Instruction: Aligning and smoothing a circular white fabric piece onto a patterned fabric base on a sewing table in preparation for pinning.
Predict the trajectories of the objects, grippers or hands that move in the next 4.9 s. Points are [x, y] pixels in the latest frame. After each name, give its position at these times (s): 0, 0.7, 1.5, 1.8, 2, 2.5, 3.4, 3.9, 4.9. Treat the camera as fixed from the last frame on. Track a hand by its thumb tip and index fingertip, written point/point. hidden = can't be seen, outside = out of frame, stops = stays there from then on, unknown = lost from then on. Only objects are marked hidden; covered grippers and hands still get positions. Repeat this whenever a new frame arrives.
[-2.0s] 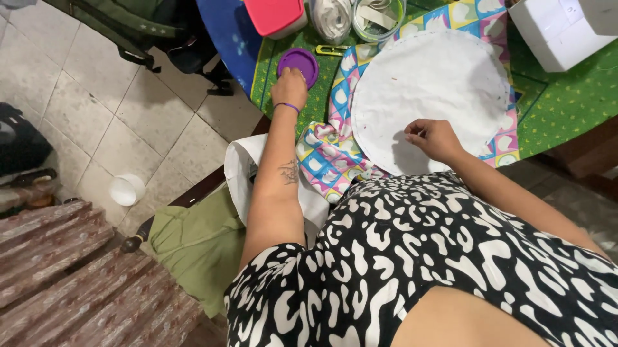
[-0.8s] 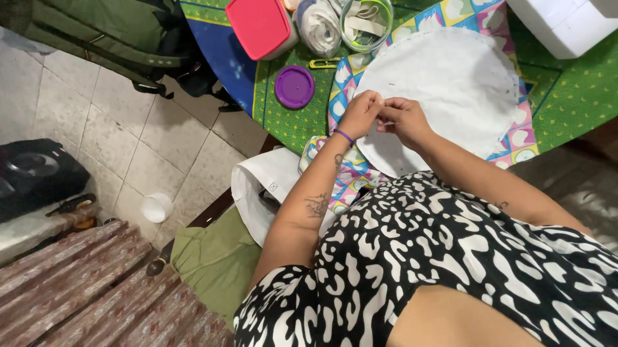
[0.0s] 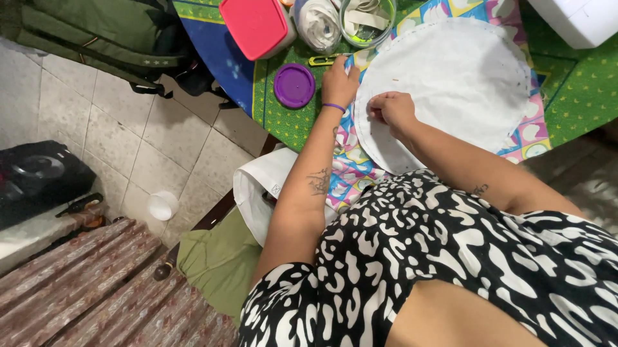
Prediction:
colorful patterned fabric: [348, 154] [350, 154] [351, 151] [352, 151] [353, 151] [350, 143] [350, 143] [350, 143] [390, 81]
left hand: [355, 66]/[350, 65] [370, 82]/[356, 79] [363, 82]/[354, 77] [367, 85]/[357, 81] [366, 85]/[356, 80] [299, 81]/[289, 83] [414, 110]/[407, 107] [471, 89]/[477, 53] [478, 40]/[463, 21]
right hand: [371, 103]/[370, 106] [373, 106]/[371, 107] [367, 99]/[366, 97] [369, 99]/[370, 98] [370, 95]/[374, 95] [376, 106]/[382, 104] [420, 107]/[418, 106] [481, 94]/[481, 97] [496, 57]/[491, 58]

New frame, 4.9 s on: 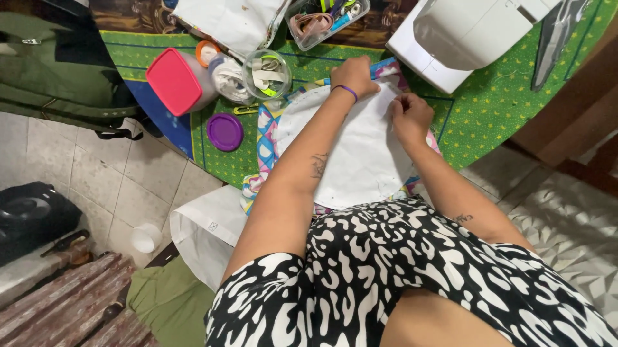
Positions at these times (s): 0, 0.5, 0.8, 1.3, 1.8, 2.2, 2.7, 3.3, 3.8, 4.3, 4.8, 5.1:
white circular fabric piece: [353, 145] [355, 147] [355, 147] [356, 148] [358, 148] [356, 148] [347, 142] [332, 138] stops
colorful patterned fabric: [267, 145] [268, 148] [269, 150] [270, 152] [270, 152] [268, 153] [262, 148] [254, 194] [261, 199] [267, 198] [262, 193] [251, 168]
left hand: [380, 88]/[367, 72] [375, 87]/[373, 85] [375, 89]/[372, 87] [377, 88]/[381, 89] [374, 90]/[378, 92] [373, 87]/[378, 92] [341, 52]/[349, 47] [304, 201]/[301, 191] [330, 217]/[327, 194] [334, 218]/[328, 196] [332, 208]/[325, 192] [277, 171]/[271, 161]
right hand: [397, 102]/[394, 103] [398, 100]/[395, 98] [394, 101]/[391, 99] [394, 101]/[392, 99] [392, 105]/[398, 98] [391, 102]/[397, 100] [389, 101]/[395, 96] [373, 113]/[377, 90] [379, 117]/[370, 101] [410, 158]/[397, 145] [401, 169]/[397, 151] [397, 166]/[399, 159]

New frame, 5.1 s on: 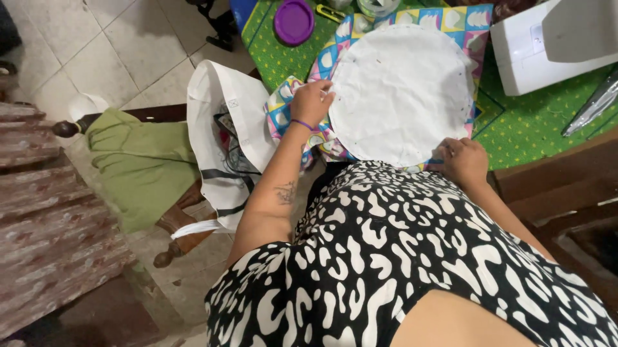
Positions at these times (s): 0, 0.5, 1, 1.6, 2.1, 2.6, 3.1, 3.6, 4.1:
white circular fabric piece: [401, 94] [401, 94] [405, 93] [414, 115] [425, 146] [423, 161] [435, 151] [490, 118] [450, 132]
colorful patterned fabric: [314, 77] [314, 107] [324, 66] [378, 80] [372, 123] [390, 137] [400, 144] [430, 128] [404, 105]
left hand: [334, 95]/[332, 84] [323, 45]/[326, 37] [367, 58]/[370, 34] [380, 94]/[385, 94] [397, 176]/[392, 160] [414, 146]/[400, 113] [415, 140]/[411, 120] [403, 150]/[407, 98] [374, 122]/[372, 119]
right hand: [439, 150]/[442, 145] [433, 135]/[438, 134] [438, 139]/[438, 140] [448, 126]/[440, 128] [440, 135]/[446, 127] [430, 160]/[435, 147] [443, 149]/[451, 140] [496, 123]/[489, 102] [463, 107]/[476, 103]

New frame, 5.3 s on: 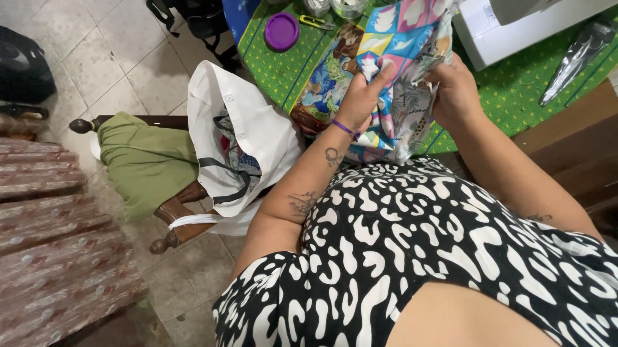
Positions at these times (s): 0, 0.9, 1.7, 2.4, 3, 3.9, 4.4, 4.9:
white circular fabric piece: [417, 96] [411, 98] [409, 101] [419, 109] [425, 110] [413, 118] [407, 123] [379, 120]
colorful patterned fabric: [391, 63] [380, 68] [379, 62] [379, 85] [375, 88] [430, 50] [408, 68] [417, 53]
left hand: [393, 66]/[380, 85] [370, 66]/[381, 62] [381, 83]/[371, 80] [374, 77]/[381, 80] [361, 70]/[365, 75] [437, 121]/[467, 102] [364, 73]/[376, 58] [390, 93]/[388, 77]
right hand: [430, 79]/[423, 55] [429, 81]/[428, 73] [421, 92]/[428, 83] [433, 86]/[424, 79] [440, 83]/[432, 67] [443, 51]/[443, 40] [436, 49]/[444, 47] [438, 61]/[446, 66]

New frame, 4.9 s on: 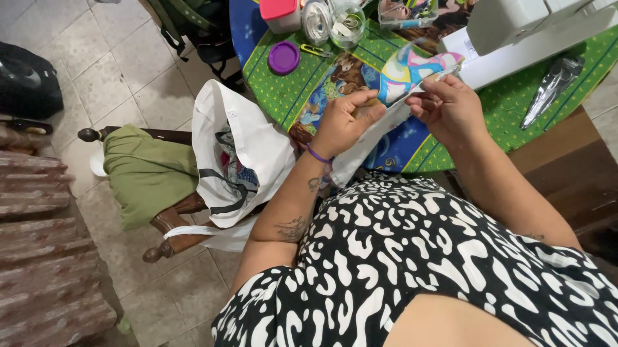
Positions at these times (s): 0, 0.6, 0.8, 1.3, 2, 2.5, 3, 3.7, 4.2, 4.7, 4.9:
white circular fabric piece: [372, 135] [364, 130] [350, 120] [367, 87] [374, 108] [374, 106] [372, 103] stops
colorful patterned fabric: [406, 75] [392, 83] [358, 73] [329, 144] [304, 115] [299, 100] [298, 79] [302, 53] [294, 57] [262, 44] [262, 44]
left hand: [381, 108]/[380, 95] [357, 119]/[361, 84] [306, 103]/[313, 74] [362, 52]/[373, 1] [302, 157]/[284, 141] [262, 102]/[256, 96] [347, 136]/[351, 107] [346, 138]/[365, 95] [348, 131]/[359, 92] [348, 130]/[358, 92] [369, 109]/[365, 99]
right hand: [424, 84]/[432, 88] [437, 95]/[460, 61] [424, 109]/[425, 96] [413, 110]/[418, 109] [420, 145]/[427, 147] [430, 150]/[435, 150] [421, 121]/[426, 121] [423, 122]/[428, 119] [416, 95]/[421, 93] [433, 113]/[433, 115] [398, 107]/[399, 107]

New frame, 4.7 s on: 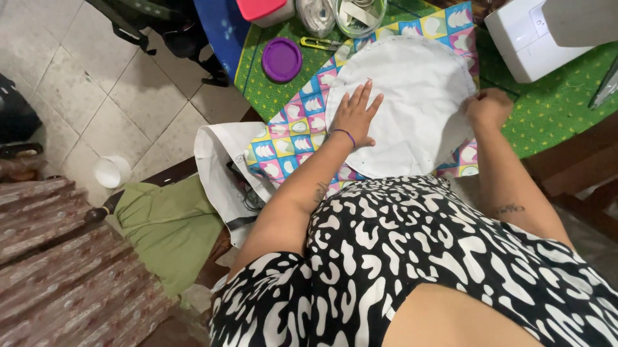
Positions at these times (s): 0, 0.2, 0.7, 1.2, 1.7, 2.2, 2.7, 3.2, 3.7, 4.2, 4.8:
left hand: [374, 141]/[382, 94] [396, 109]/[388, 94] [316, 71]/[321, 67] [319, 85]/[319, 72] [345, 121]/[336, 118] [334, 119]/[335, 119] [342, 115]/[337, 117] [347, 88]/[345, 88] [287, 68]/[283, 68] [343, 124]/[339, 119] [361, 163]/[356, 162]
right hand: [474, 97]/[473, 98] [432, 103]/[434, 103] [362, 103]/[363, 98] [368, 104]/[367, 102] [354, 81]/[346, 81] [353, 83]/[345, 80] [356, 84]/[347, 73] [359, 87]/[350, 73] [358, 89]/[353, 75] [434, 132]/[434, 123] [435, 159]/[434, 154]

